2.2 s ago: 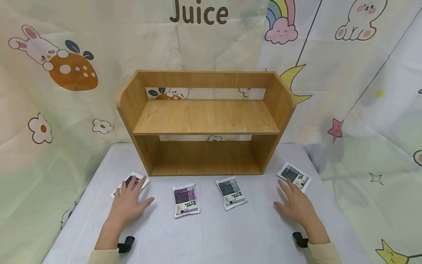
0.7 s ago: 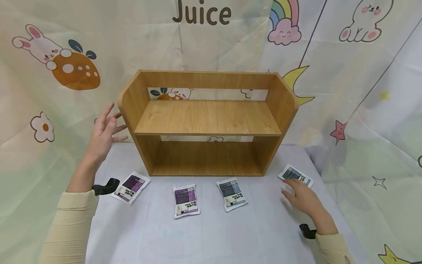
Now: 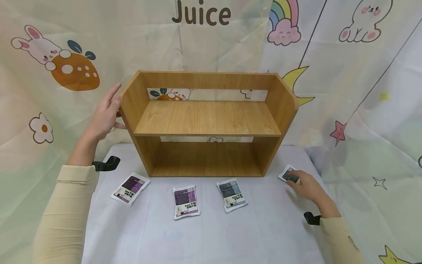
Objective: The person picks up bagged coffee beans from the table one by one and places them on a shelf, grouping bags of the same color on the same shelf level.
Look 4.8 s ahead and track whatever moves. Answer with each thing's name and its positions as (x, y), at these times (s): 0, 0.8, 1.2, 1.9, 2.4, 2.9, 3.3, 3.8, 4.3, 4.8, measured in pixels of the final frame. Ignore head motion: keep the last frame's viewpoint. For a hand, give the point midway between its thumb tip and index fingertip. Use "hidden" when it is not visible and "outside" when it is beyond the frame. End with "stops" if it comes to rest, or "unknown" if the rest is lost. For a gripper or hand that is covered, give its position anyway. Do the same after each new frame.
blue and white coffee bag: (295, 178) (295, 179) (293, 180) (288, 182) (283, 179) (270, 171) (247, 143) (218, 120) (190, 110) (179, 110)
right hand: (291, 179) (296, 176) (294, 176) (288, 177) (282, 173) (268, 163) (246, 137) (217, 113) (189, 103) (179, 103)

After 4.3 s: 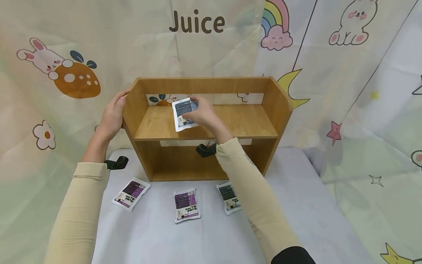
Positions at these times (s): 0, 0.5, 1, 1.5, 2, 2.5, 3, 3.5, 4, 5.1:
blue and white coffee bag: (188, 114) (177, 114) (175, 117) (177, 117) (174, 118) stops
right hand: (187, 107) (178, 107) (177, 109) (179, 110) (175, 115) (175, 116) (179, 115) (190, 129) (208, 157) (232, 193)

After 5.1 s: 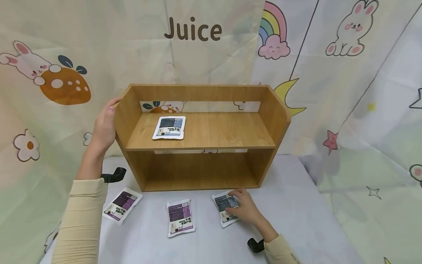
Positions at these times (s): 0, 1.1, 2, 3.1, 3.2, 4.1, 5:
blue and white coffee bag: (227, 208) (225, 206) (230, 166) (228, 118) (229, 118) (230, 122) (231, 124)
right hand: (229, 203) (222, 204) (228, 161) (227, 115) (226, 114) (229, 117) (230, 119)

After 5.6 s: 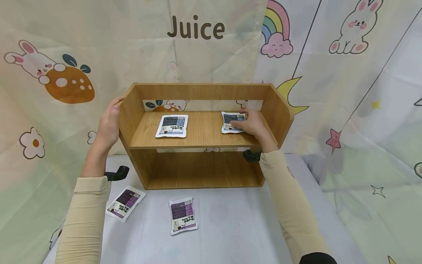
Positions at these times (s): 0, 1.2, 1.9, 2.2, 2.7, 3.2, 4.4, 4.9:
left hand: (121, 100) (121, 99) (121, 99) (122, 100) (122, 100) (115, 100) (124, 183) (128, 198)
right hand: (237, 116) (261, 121) (296, 104) (291, 106) (285, 112) stops

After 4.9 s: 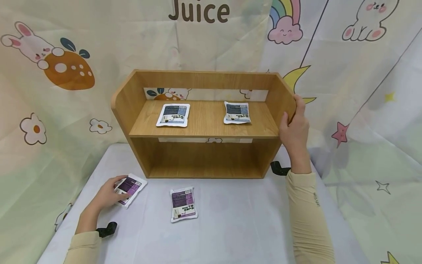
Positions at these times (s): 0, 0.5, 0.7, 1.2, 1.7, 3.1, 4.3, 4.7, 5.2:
purple and white coffee bag: (129, 190) (128, 193) (132, 193) (146, 190) (165, 179) (177, 155) stops
left hand: (129, 187) (131, 190) (134, 190) (149, 186) (168, 175) (180, 150) (181, 154) (181, 154) (182, 168)

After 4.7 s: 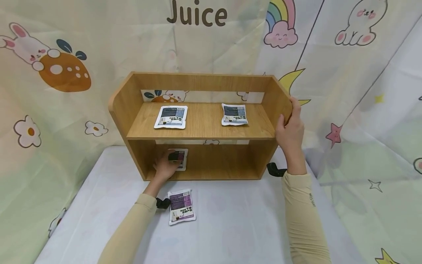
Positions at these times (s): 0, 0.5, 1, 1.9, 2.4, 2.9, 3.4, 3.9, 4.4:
purple and white coffee bag: (181, 206) (181, 206) (181, 206) (182, 207) (186, 204) (195, 197) (205, 180) (215, 167) (221, 160)
left hand: (178, 156) (179, 170) (174, 190) (186, 204) (189, 201) (197, 196) (208, 180) (218, 167) (223, 159)

